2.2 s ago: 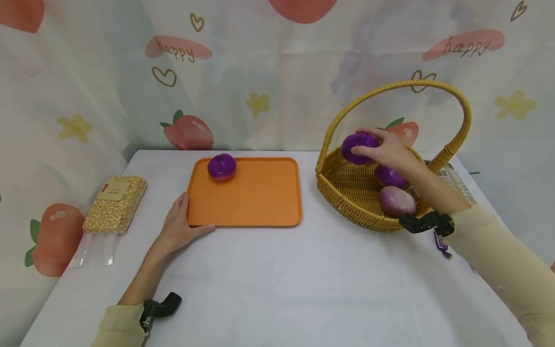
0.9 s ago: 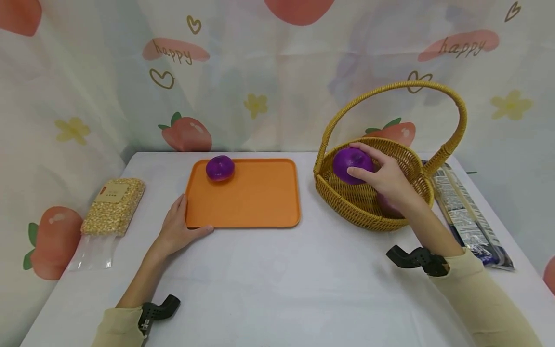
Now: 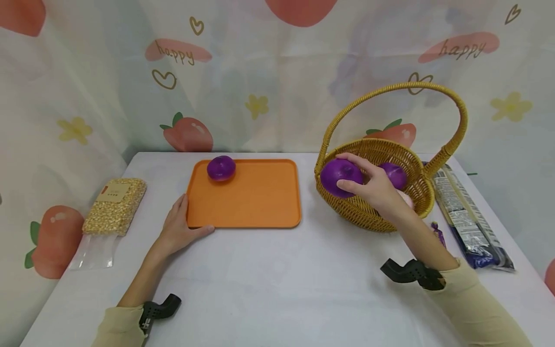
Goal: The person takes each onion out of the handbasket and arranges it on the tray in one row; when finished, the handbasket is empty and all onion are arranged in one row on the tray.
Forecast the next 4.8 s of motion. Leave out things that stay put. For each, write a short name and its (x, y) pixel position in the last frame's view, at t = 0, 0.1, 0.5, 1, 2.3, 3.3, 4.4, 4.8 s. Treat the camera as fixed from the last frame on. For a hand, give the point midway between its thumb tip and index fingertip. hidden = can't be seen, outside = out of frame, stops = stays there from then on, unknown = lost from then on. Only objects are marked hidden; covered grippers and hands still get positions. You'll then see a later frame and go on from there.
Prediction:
dark purple onion: (342, 178) (340, 178) (331, 180) (319, 180) (287, 178) (275, 164) (265, 163) (266, 165)
right hand: (346, 168) (345, 168) (335, 171) (324, 171) (291, 170) (279, 156) (269, 155) (270, 159)

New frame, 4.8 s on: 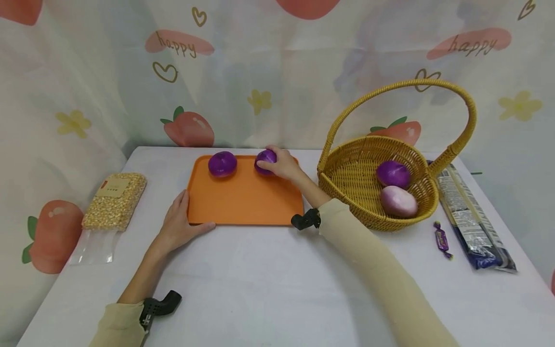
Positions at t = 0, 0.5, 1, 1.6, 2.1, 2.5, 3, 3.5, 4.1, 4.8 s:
right hand: (272, 155) (272, 157) (272, 157) (271, 155) (275, 153) (274, 146) (271, 149) (272, 160) (279, 176) (292, 187)

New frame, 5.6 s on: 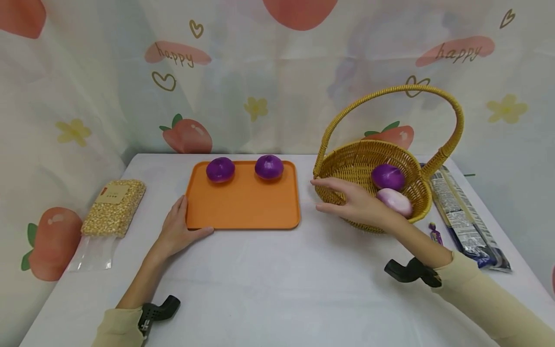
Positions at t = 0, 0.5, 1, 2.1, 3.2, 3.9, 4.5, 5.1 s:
pale pink onion: (394, 202) (394, 202) (394, 202) (390, 204) (385, 205) (385, 202) (388, 190) (384, 187)
right hand: (323, 195) (350, 195) (379, 193) (382, 207) (378, 207) (379, 204) (380, 188) (379, 182)

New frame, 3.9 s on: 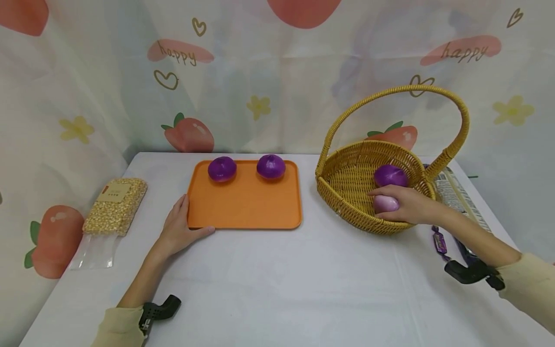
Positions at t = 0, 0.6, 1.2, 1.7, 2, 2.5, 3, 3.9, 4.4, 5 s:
pale pink onion: (388, 202) (392, 191) (388, 188) (385, 187) (384, 188) (381, 187) (374, 186) (359, 183) (347, 182) (332, 183)
right hand: (382, 205) (384, 189) (382, 183) (380, 179) (379, 180) (377, 180) (369, 180) (355, 178) (344, 178) (330, 179)

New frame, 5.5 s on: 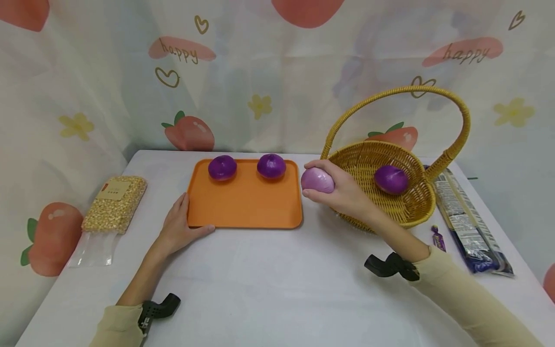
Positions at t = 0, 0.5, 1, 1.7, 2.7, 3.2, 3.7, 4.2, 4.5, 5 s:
pale pink onion: (318, 183) (305, 183) (290, 183) (271, 184) (241, 185) (225, 188) (218, 195) (217, 197) stops
right hand: (314, 180) (301, 180) (285, 181) (267, 183) (237, 185) (223, 188) (217, 197) (216, 199) stops

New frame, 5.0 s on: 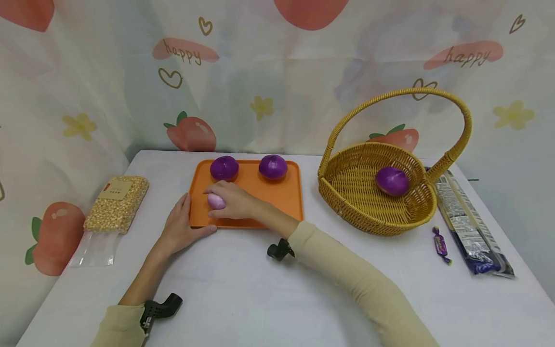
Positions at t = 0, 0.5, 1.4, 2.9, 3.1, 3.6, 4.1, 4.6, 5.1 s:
right hand: (217, 204) (215, 200) (239, 190) (273, 185) (279, 184) (301, 181) (325, 180) (344, 180) (365, 173)

